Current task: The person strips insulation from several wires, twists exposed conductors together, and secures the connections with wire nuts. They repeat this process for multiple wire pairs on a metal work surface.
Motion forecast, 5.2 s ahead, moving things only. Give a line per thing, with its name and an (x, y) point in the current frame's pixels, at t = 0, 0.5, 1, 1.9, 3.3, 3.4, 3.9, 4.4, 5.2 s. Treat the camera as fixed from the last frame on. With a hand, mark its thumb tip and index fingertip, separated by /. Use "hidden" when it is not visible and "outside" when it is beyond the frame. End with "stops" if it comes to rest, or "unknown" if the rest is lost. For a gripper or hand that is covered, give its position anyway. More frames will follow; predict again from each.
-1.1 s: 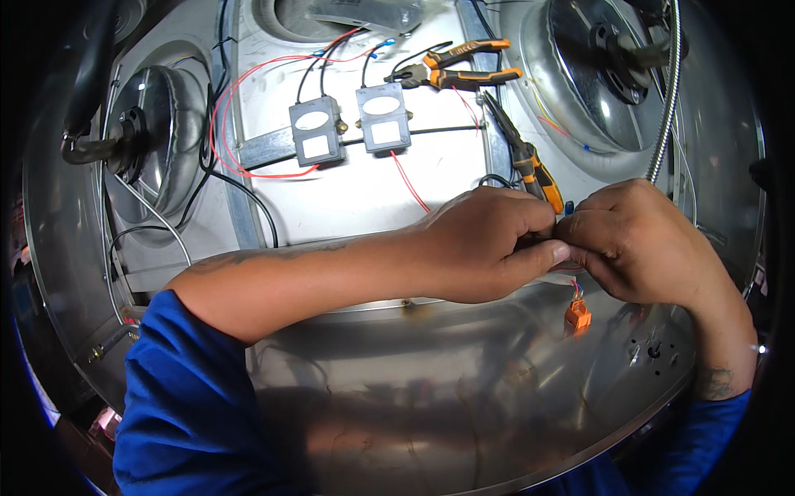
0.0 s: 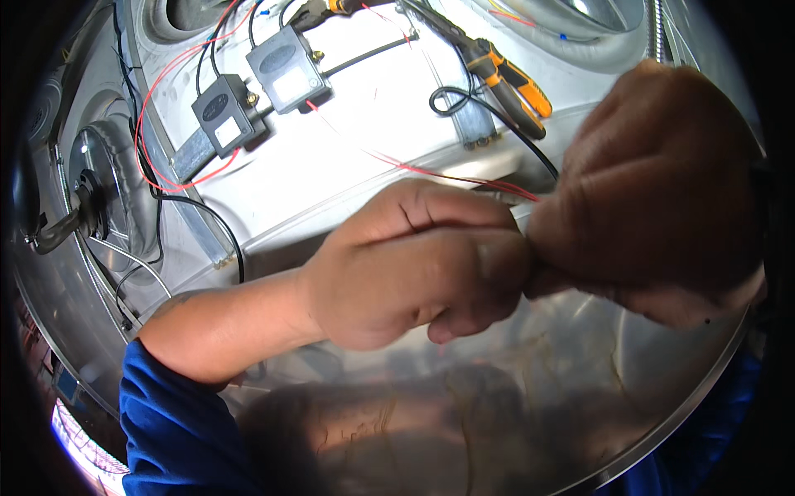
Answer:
small blue crimp terminal: hidden hidden hidden (353, 141) hidden hidden hidden hidden (397, 482)
looped black cable: (507, 122) (495, 114) (490, 110) (494, 119) (496, 144) stops
left hand: (502, 234)/(486, 303) (304, 195)/(318, 178) (256, 141)/(263, 125) (335, 148)/(366, 152) outside unknown
right hand: (541, 273)/(557, 239) (571, 187)/(569, 167) (573, 163)/(575, 143) (565, 229)/(544, 230) unknown

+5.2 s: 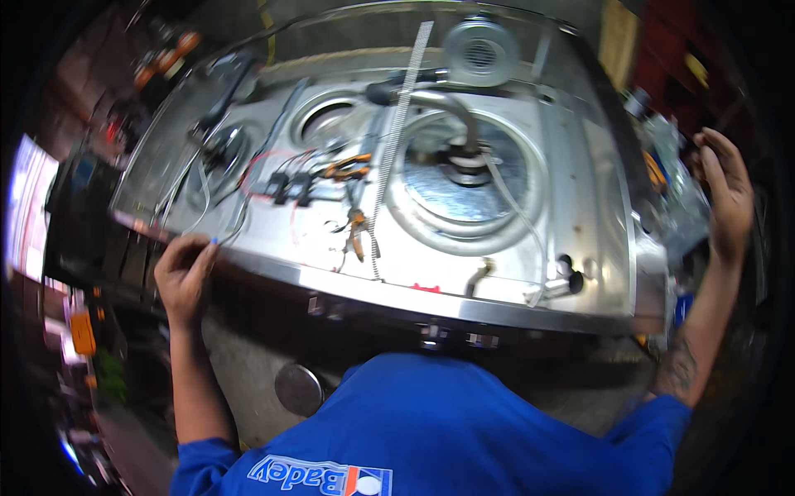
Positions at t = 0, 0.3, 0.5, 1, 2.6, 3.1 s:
orange and black needle-nose pliers: (356, 221) (356, 221) (356, 227) hidden (303, 164) (345, 190)
small blue crimp terminal: (214, 241) (177, 221) (185, 219) hidden hidden (163, 224)
left hand: (206, 251)/(200, 246) (178, 227)/(171, 222) (185, 228)/(179, 221) (188, 221)/(186, 219) (157, 257)/(156, 248) (159, 228)/(162, 218)
right hand: (701, 152)/(696, 131) (385, 175)/(373, 159) (363, 239)/(374, 221) (347, 192)/(349, 168) (315, 158)/(306, 151) (363, 192)/(362, 184)

